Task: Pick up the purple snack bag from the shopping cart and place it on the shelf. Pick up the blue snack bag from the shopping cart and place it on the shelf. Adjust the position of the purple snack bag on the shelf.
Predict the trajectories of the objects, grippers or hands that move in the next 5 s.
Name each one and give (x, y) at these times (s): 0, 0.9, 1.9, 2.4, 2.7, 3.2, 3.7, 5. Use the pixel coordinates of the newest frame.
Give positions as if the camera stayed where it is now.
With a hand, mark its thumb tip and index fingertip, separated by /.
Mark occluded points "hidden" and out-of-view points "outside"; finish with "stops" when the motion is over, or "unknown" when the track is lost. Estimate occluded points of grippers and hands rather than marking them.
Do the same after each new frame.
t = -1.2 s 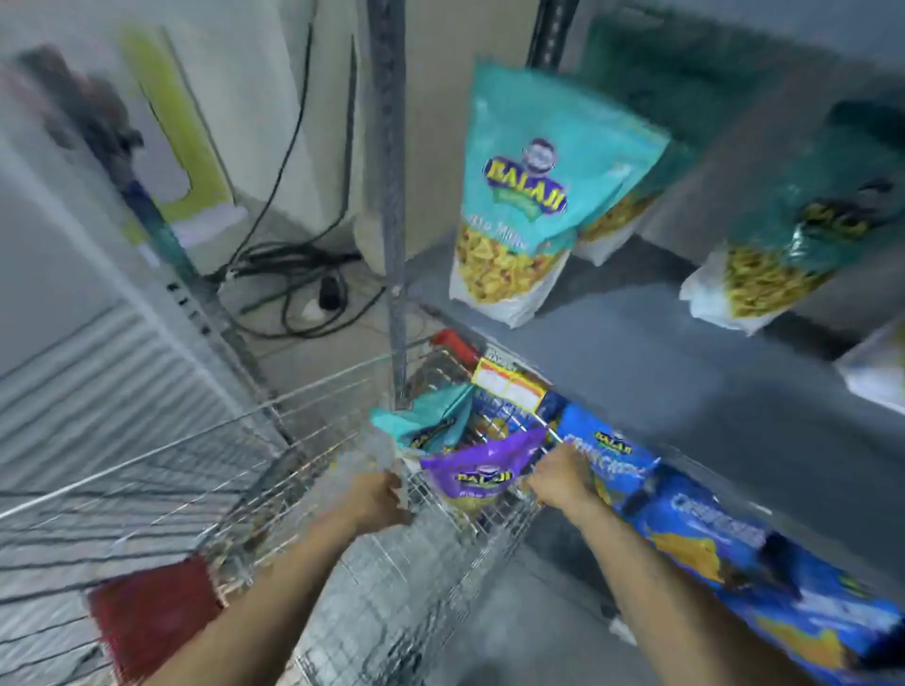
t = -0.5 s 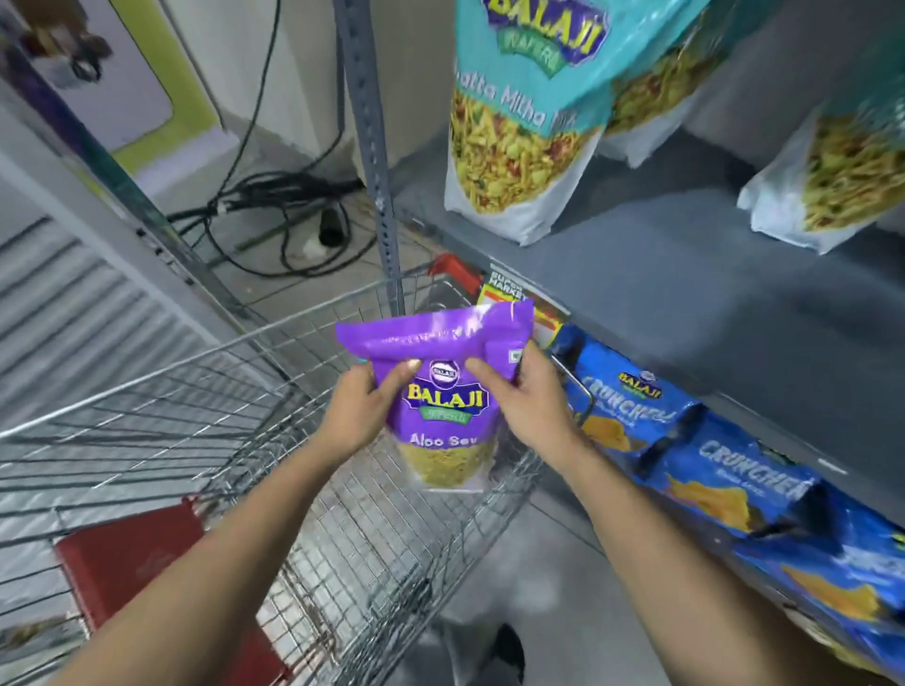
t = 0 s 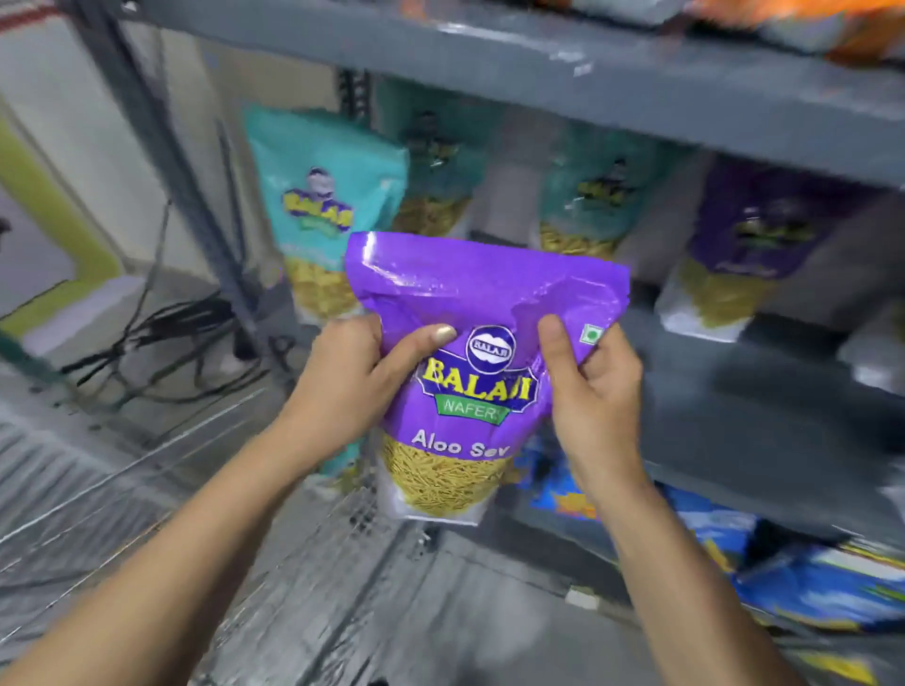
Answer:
purple Balaji Aloo Sev snack bag: (471, 382) (829, 356) (829, 356) (829, 356) (829, 356) (829, 356) (829, 356) (836, 358)
teal-blue Balaji Khatta Mitha snack bag: (337, 468) (337, 468) (298, 464) (364, 414) (519, 282) (550, 272) (535, 283) (507, 275)
left hand: (444, 329)/(394, 375) (667, 355)/(640, 339) (268, 458)/(275, 459) (322, 354)/(325, 365) (480, 219)/(486, 225) (500, 185)/(501, 189) (478, 345)/(481, 323) (741, 422)/(733, 388)
right hand: (543, 324)/(545, 319) (861, 411)/outside (312, 449)/(327, 455) (410, 384)/(422, 395) (567, 244)/(595, 305) (665, 216)/(680, 225) (520, 371)/(542, 336) (777, 457)/(802, 411)

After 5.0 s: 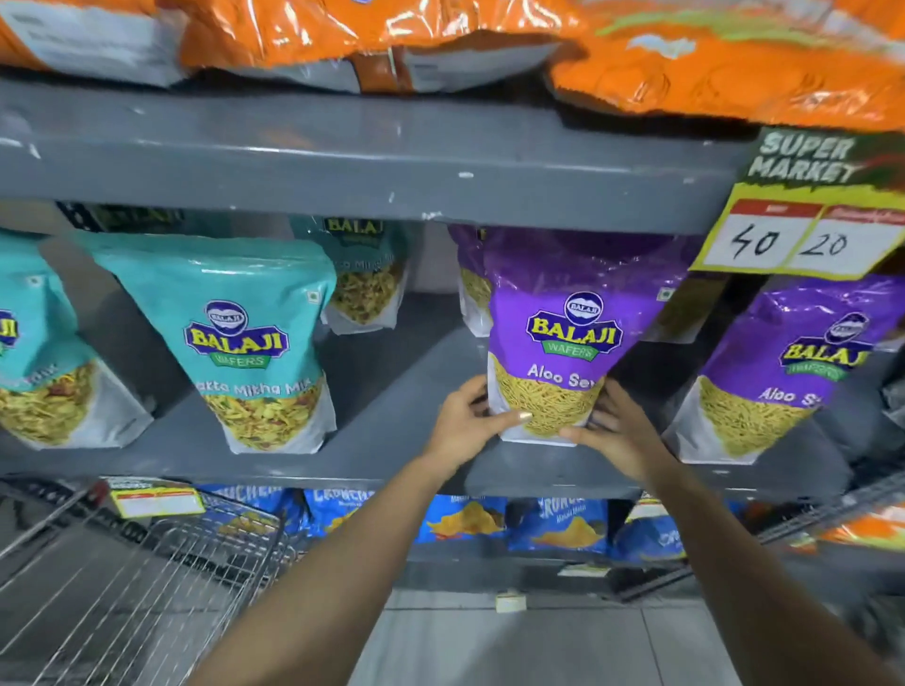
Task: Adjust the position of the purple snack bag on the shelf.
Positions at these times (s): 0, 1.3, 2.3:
purple Balaji Aloo Sev snack bag: (568, 342) (542, 354) (542, 355)
left hand: (522, 420)/(513, 387) (508, 445)/(487, 390) (504, 448)/(485, 396)
right hand: (563, 441)/(577, 390) (569, 436)/(573, 399) (544, 457)/(551, 406)

